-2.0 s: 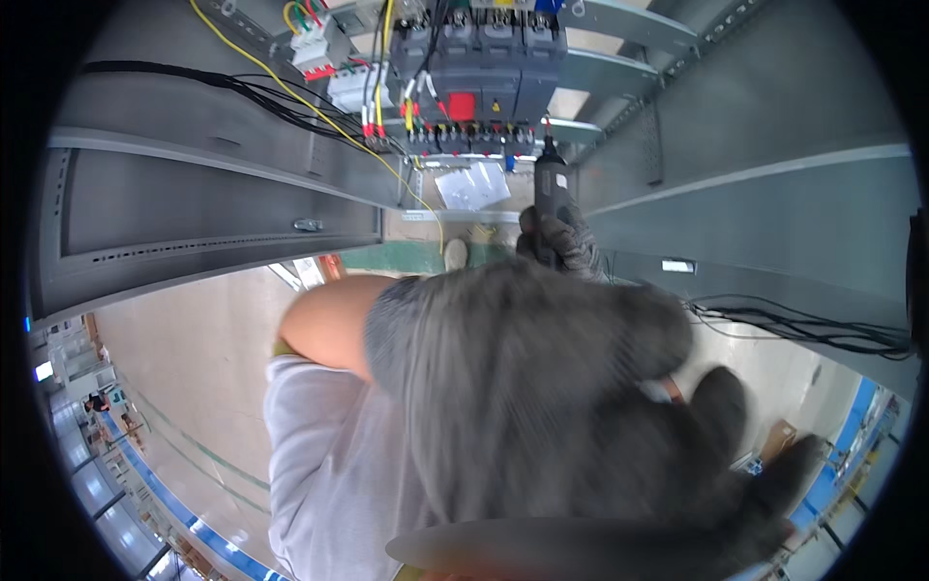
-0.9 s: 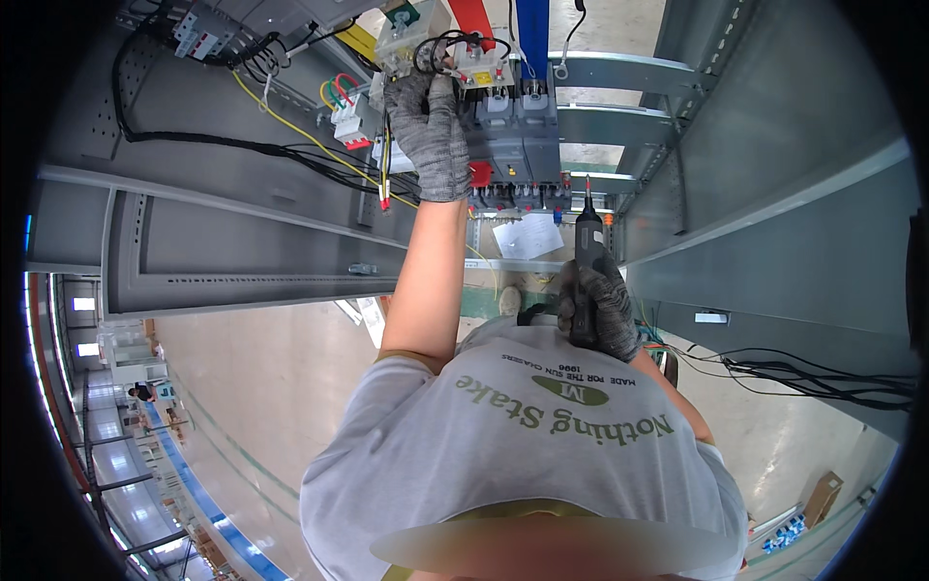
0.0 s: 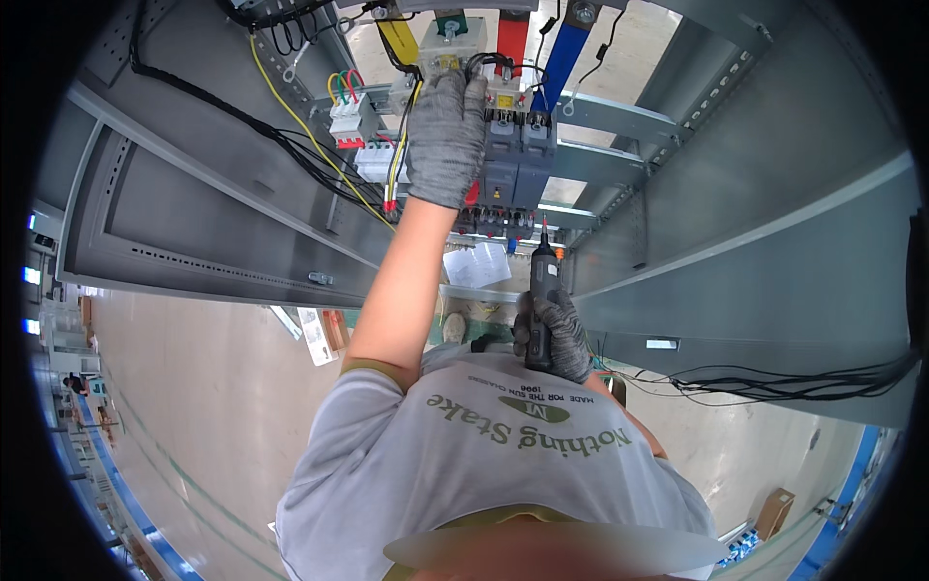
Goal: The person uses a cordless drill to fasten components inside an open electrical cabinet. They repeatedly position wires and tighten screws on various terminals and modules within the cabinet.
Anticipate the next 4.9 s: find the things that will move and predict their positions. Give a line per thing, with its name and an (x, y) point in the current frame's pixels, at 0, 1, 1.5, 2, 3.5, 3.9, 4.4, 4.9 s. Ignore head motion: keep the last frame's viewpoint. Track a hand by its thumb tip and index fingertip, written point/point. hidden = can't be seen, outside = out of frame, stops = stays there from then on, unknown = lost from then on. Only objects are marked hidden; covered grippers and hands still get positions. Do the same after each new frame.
gray cordless electric screwdriver: (543, 298) (455, 302) (460, 322) (452, 287) (405, 212) (404, 208) (401, 204) (397, 211)
clear plastic terminal cover: hidden (406, 98) (406, 98) hidden (434, 100) stops
yellow and black wire bunch with red lugs: (398, 150) (405, 148) hidden hidden (415, 107) stops
left hand: (484, 82)/(472, 80) (369, 193)/(377, 183) (448, 148)/(460, 126) (418, 97)/(421, 75) (413, 98)/(434, 104) (421, 98)/(431, 101) (424, 113)/(423, 93) (427, 118)/(424, 96)
right hand: (538, 299)/(534, 296) (446, 306)/(460, 286) (443, 329)/(464, 307) (448, 302)/(458, 279) (399, 225)/(407, 202) (398, 223)/(404, 203) (399, 222)/(405, 196) (390, 229)/(404, 203)

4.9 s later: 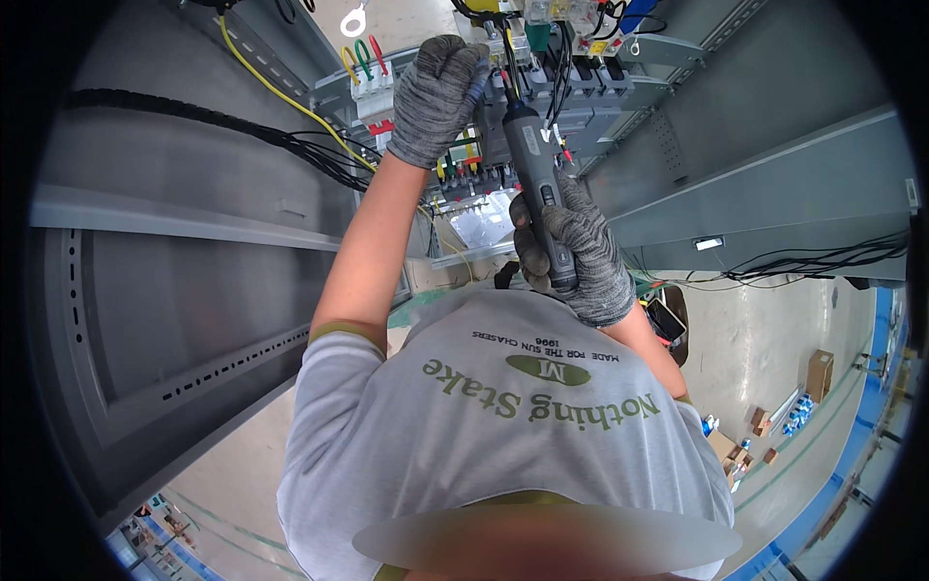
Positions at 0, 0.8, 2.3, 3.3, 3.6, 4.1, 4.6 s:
gray cordless electric screwdriver: (537, 186) (538, 182) (526, 181) (527, 189) (527, 193) (533, 255) (581, 302)
clear plastic terminal cover: (488, 54) hidden (484, 58) (492, 52) (488, 53) (483, 141) (532, 204)
right hand: (554, 209)/(527, 175) (549, 206)/(529, 189) (528, 204)/(509, 194) (535, 205)/(511, 193) (540, 205)/(512, 187) (546, 265)/(521, 240) (581, 329)/(576, 292)

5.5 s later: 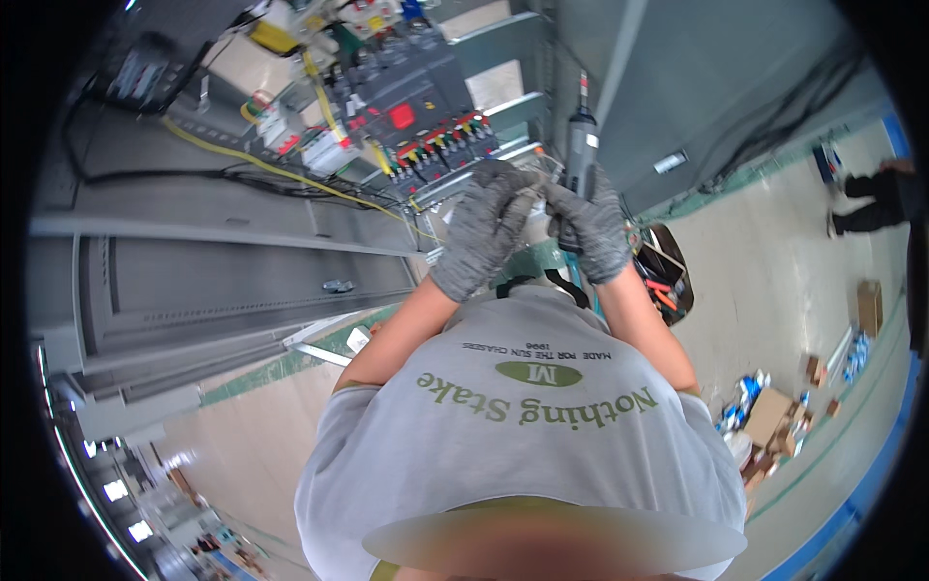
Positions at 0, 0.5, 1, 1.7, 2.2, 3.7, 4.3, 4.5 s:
gray cordless electric screwdriver: (578, 171) (544, 167) (529, 79) outside outside (471, 45) (438, 88) (438, 84)
clear plastic terminal cover: (534, 177) (508, 189) (460, 107) (387, 28) stops
black wire bunch with white sleeves: (346, 68) (346, 68) (346, 68) (322, 67) (322, 68) (327, 78) stops
left hand: (533, 202)/(536, 179) (516, 210)/(514, 183) (457, 113)/(442, 89) (394, 38)/(370, 38) (391, 33)/(370, 35) (390, 40)/(360, 39) (392, 37)/(369, 36) (390, 39)/(374, 36)
right hand: (548, 187)/(560, 171) (531, 216)/(533, 174) (494, 110)/(512, 82) (405, 31)/(431, 3) (402, 26)/outside (448, 62)/(461, 42) (436, 88)/(428, 85) (436, 83)/(430, 83)

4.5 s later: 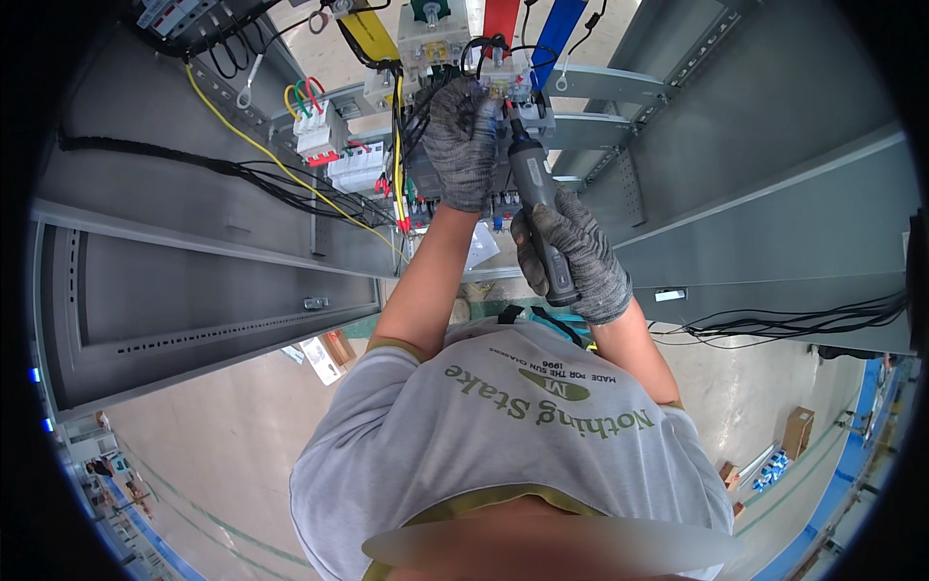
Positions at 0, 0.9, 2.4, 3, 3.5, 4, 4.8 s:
gray cordless electric screwdriver: (537, 208) (525, 211) (516, 213) (615, 94) (575, 46) (584, 46) (613, 192)
left hand: (494, 101)/(476, 86) (493, 97)/(479, 83) (491, 103)/(479, 85) (485, 85)/(447, 56) (492, 27)/(481, 14) (495, 46)/(491, 18) (507, 41)/(495, 7)
right hand: (540, 212)/(525, 194) (538, 207)/(501, 189) (510, 210)/(501, 188) (571, 87)/(608, 73) (534, 42)/(574, 26) (533, 47)/(569, 36) (581, 182)/(604, 162)

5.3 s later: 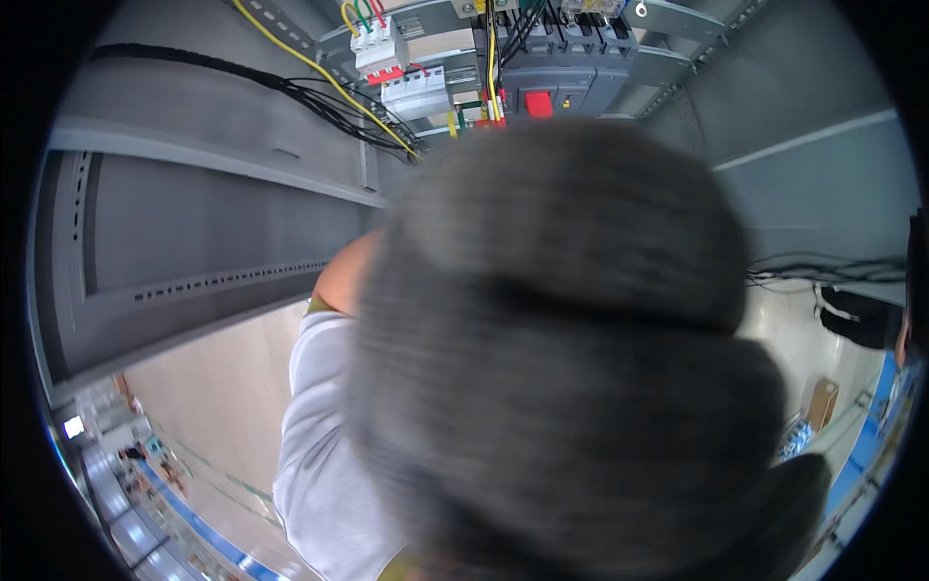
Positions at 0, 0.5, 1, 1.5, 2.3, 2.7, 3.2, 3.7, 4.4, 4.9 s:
gray cordless electric screwdriver: (628, 177) (564, 235) (571, 76) (580, 34) (582, 38) (572, 66) (519, 179) (517, 127) (516, 126) (530, 122)
yellow and black wire bunch with red lugs: (492, 61) (492, 61) (426, 49) (472, 15) outside outside outside stops
left hand: (576, 330)/(604, 303) (476, 59)/(473, 50) (444, 22)/(478, 32) outside outside outside (511, 100)/(543, 96) (488, 53)/(480, 43) (483, 16)/outside (488, 17)/outside
right hand: (567, 228)/(583, 206) (536, 241)/(557, 227) (519, 93)/(559, 48) (536, 51)/(577, 22) (534, 55)/(576, 24) (528, 79)/(560, 46) (510, 180)/(505, 153) (520, 145)/(509, 127) (526, 135)/(507, 124) (537, 132)/(521, 131)

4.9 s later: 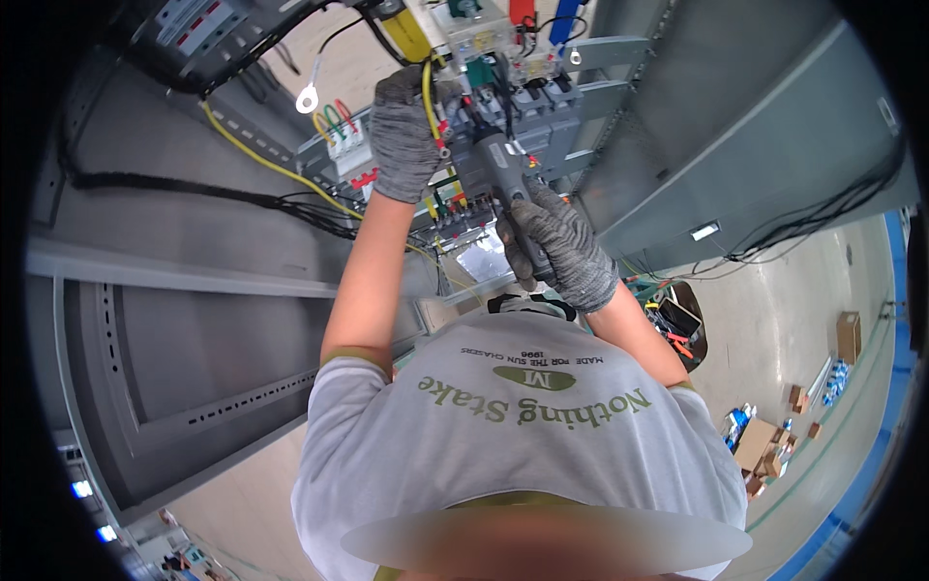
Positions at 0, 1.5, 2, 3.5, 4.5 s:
gray cordless electric screwdriver: (511, 196) (501, 198) (502, 201) (502, 197) (532, 285)
left hand: (448, 101)/(446, 83) (452, 103)/(449, 84) (452, 105)/(449, 85) (449, 105)/(453, 87) (489, 198)/(484, 177)
right hand: (520, 204)/(504, 206) (510, 209)/(499, 215) (516, 217)/(493, 192) (516, 214)/(493, 194) (505, 227)/(499, 176)

